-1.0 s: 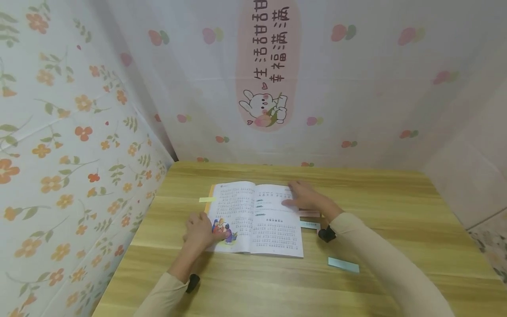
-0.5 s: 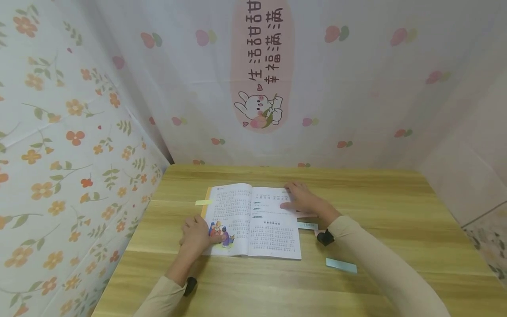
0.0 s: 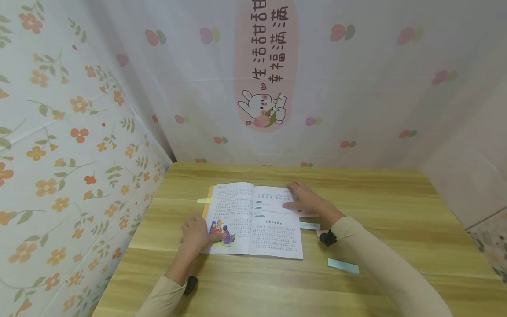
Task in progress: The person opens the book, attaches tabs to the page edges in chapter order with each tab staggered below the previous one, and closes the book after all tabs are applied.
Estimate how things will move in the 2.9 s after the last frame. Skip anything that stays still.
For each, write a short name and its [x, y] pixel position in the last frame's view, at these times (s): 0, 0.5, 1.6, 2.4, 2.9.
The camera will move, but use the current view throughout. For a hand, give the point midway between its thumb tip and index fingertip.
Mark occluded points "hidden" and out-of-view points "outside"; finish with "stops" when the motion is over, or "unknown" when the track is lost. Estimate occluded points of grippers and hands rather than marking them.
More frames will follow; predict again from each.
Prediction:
illustrated paperback book: [253, 220] [253, 220] [262, 217] [275, 221] [275, 221]
left hand: [214, 233] [213, 228] [241, 203] [280, 225] unknown
right hand: [288, 195] [288, 195] [291, 195] [331, 192] unknown

